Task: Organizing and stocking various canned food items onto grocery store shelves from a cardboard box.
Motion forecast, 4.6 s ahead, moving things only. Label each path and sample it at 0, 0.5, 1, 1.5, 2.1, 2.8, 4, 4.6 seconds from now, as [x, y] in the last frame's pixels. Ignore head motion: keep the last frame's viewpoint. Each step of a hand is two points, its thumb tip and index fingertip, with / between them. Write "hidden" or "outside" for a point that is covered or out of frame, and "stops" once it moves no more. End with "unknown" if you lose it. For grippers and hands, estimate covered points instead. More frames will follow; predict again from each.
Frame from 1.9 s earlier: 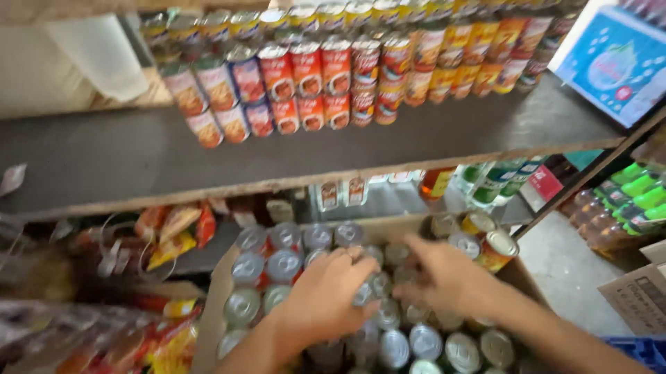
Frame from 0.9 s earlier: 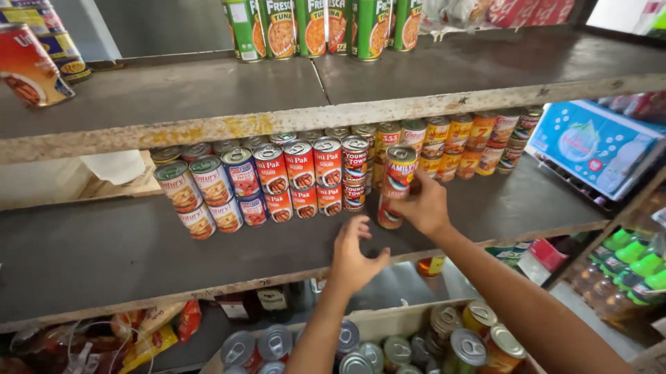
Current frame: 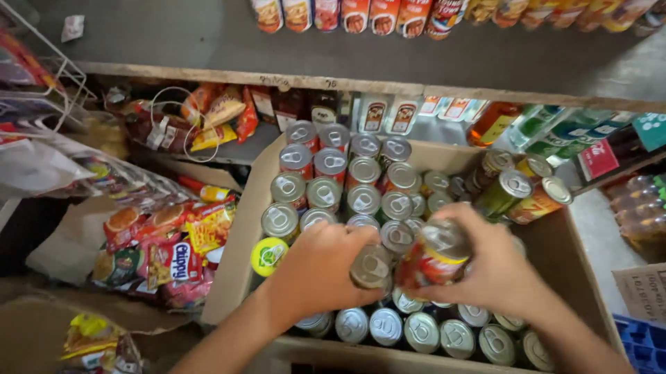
red Family's sardines can: [435, 255] [398, 269] [393, 267] [390, 267] hidden hidden hidden [401, 281]
red Family's sardines can: [371, 267] [360, 268] [358, 274] [358, 274] hidden hidden hidden [357, 275]
dark red Young's Town sardines can: outside outside outside outside outside outside [530, 255] [402, 320]
dark red Young's Town sardines can: [444, 19] [444, 19] [444, 19] [444, 19] [444, 19] [452, 13] [411, 295] [361, 320]
left hand: [383, 294]/[378, 241] [359, 295]/[365, 247] [352, 301]/[360, 262] [347, 294]/[363, 255] [422, 136]/[416, 122] [435, 44]/[425, 31] [418, 333]/[419, 260] [366, 350]/[368, 289]
right hand: [417, 293]/[430, 220] [383, 298]/[400, 239] [390, 296]/[400, 245] [390, 295]/[399, 240] [434, 168]/[442, 131] outside [510, 279]/[538, 218] [408, 353]/[405, 298]

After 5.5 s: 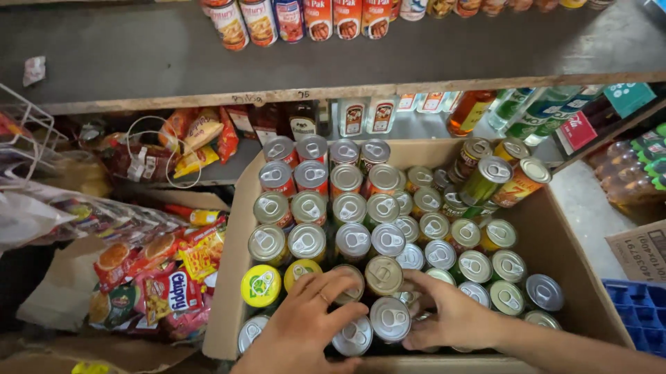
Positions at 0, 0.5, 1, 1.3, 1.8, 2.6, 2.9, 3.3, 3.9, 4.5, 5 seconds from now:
dark red Young's Town sardines can: [352, 335] [366, 331] [366, 331] [366, 331] hidden hidden hidden hidden hidden hidden hidden
orange-red Uni Pak squid can: outside outside outside outside outside outside outside outside [419, 5] [473, 136] [430, 160]
orange-red Uni Pak squid can: [377, 20] [377, 20] [377, 20] [377, 20] [377, 20] [377, 20] [377, 20] [379, 23] [389, 66] [413, 157] [403, 162]
left hand: [352, 362]/[360, 314] [394, 332]/[370, 249] [399, 343]/[392, 267] [399, 336]/[396, 265] [371, 302]/[392, 269] [383, 235]/[390, 194] [377, 85]/[373, 74] [381, 58]/[365, 38] [413, 67]/[391, 22] [416, 173]/[414, 134] [407, 171]/[407, 145]
right hand: [410, 344]/[392, 277] [408, 224]/[408, 201] [401, 221]/[384, 201] [413, 180]/[406, 167] [387, 178]/[381, 162] [401, 151]/[420, 119] [396, 44]/[419, 11] outside [396, 41]/[411, 10] [468, 153]/[490, 114] [432, 177]/[438, 143]

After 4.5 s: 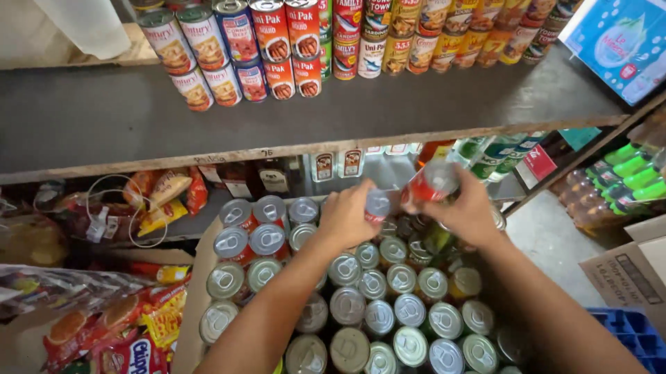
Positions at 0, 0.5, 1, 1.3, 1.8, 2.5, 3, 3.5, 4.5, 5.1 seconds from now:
orange-red Uni Pak squid can: [429, 184] [392, 208] [389, 209] stops
orange-red Uni Pak squid can: [376, 206] [367, 210] [368, 212] [366, 212] [357, 205] stops
orange-red Uni Pak squid can: [304, 31] [304, 31] [304, 31] [304, 31] [304, 31] [313, 27] [373, 78] [424, 217] [399, 235] [396, 238]
orange-red Uni Pak squid can: [308, 78] [308, 78] [308, 78] [308, 78] [308, 78] [312, 76] [358, 137] [383, 234] [379, 235] [377, 237]
left hand: [377, 224]/[373, 186] [369, 221]/[367, 196] [370, 217]/[373, 199] [368, 219]/[372, 200] [322, 122]/[308, 95] [312, 108]/[289, 81] [378, 141]/[359, 114] [387, 255]/[384, 223] [377, 251]/[377, 217] [379, 250]/[377, 216]
right hand: [424, 203]/[440, 166] [394, 226]/[397, 193] [409, 215]/[402, 200] [404, 213]/[399, 199] [341, 141]/[348, 110] [301, 59]/[320, 26] [360, 126]/[373, 73] [427, 236]/[425, 187] [406, 254]/[396, 214] [405, 253]/[392, 213]

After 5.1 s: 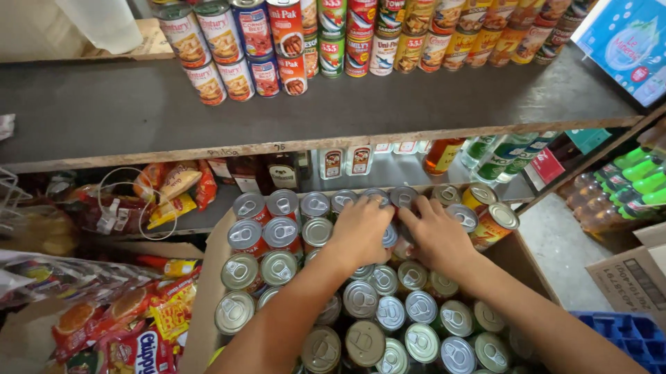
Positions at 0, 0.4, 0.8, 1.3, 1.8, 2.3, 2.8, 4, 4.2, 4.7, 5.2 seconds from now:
orange-red Uni Pak squid can: [406, 237] hidden hidden hidden [420, 233] stops
orange-red Uni Pak squid can: [287, 29] [287, 29] [287, 29] [290, 33] [315, 69] [421, 250] [436, 294] [420, 269] [421, 270] [427, 260] [427, 260]
orange-red Uni Pak squid can: [292, 76] [292, 76] [292, 76] [293, 82] [313, 115] hidden hidden [380, 267] [382, 266] [390, 261] [390, 261]
left hand: [389, 248]/[387, 215] [363, 185]/[359, 160] [286, 94]/[273, 83] [295, 104]/[284, 97] [332, 110]/[305, 77] [434, 230]/[415, 200] [442, 307]/[427, 247] [385, 279]/[393, 253] [390, 286]/[395, 255] [358, 202]/[351, 190] [274, 101]/[262, 87]
right hand: [415, 253]/[402, 212] [387, 225]/[379, 179] [296, 86]/[314, 47] [285, 71]/[302, 48] [311, 112]/[322, 63] [403, 237]/[412, 171] [446, 335]/[424, 262] [421, 291]/[431, 250] [424, 293]/[432, 248] [414, 276]/[411, 223] [287, 115]/[296, 85]

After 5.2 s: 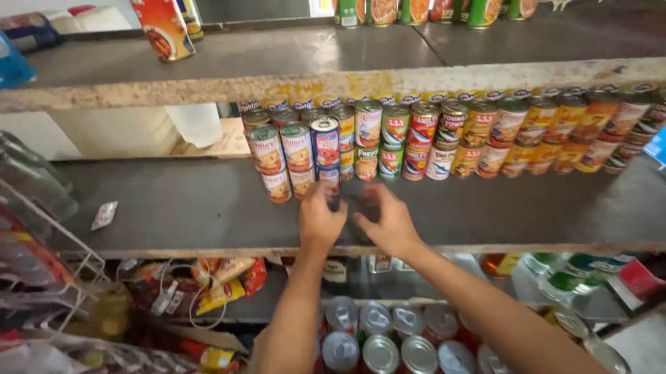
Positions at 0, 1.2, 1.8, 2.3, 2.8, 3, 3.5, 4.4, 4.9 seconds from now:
blue corned beef can: [326, 143] [398, 191] outside outside outside outside outside hidden hidden
blue corned beef can: [328, 181] [384, 220] outside outside hidden hidden hidden hidden hidden
left hand: [342, 202]/[334, 190] [399, 212]/[373, 172] outside/[544, 372] outside outside outside outside [320, 212]/[306, 197] [317, 200]/[294, 182]
right hand: [355, 217]/[365, 190] [381, 223]/[382, 189] outside/[581, 369] outside outside outside outside [342, 225]/[353, 179] [300, 174]/[314, 156]

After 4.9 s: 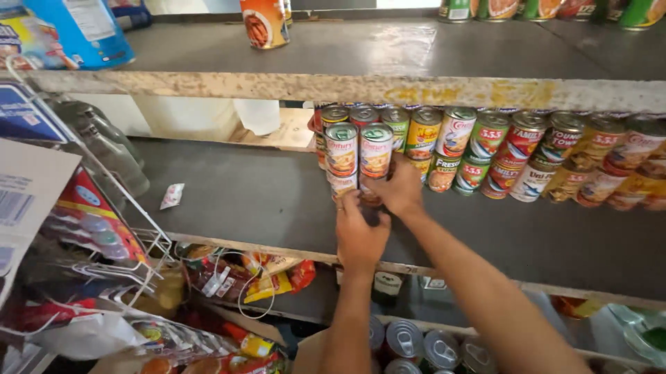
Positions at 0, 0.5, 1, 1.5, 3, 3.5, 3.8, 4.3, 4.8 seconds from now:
white Century Tuna can: [376, 152] [490, 245] outside outside outside outside hidden hidden hidden
white Century Tuna can: [371, 190] [456, 272] outside hidden outside outside hidden hidden hidden
white Century Tuna can: [341, 151] [341, 151] [341, 151] [341, 151] [341, 151] [341, 151] [341, 151] [335, 156] [425, 205]
white Century Tuna can: [343, 186] [343, 186] [343, 186] [343, 186] [343, 186] [343, 186] [343, 186] [334, 188] [372, 211]
left hand: [382, 210]/[359, 188] [476, 273]/[447, 237] outside outside outside outside [390, 261]/[367, 232] [361, 180]/[327, 159] [409, 229]/[379, 200]
right hand: [363, 177]/[379, 158] [454, 257]/[479, 189] outside outside outside outside [494, 314]/[506, 274] [345, 184]/[345, 138] [421, 226]/[460, 193]

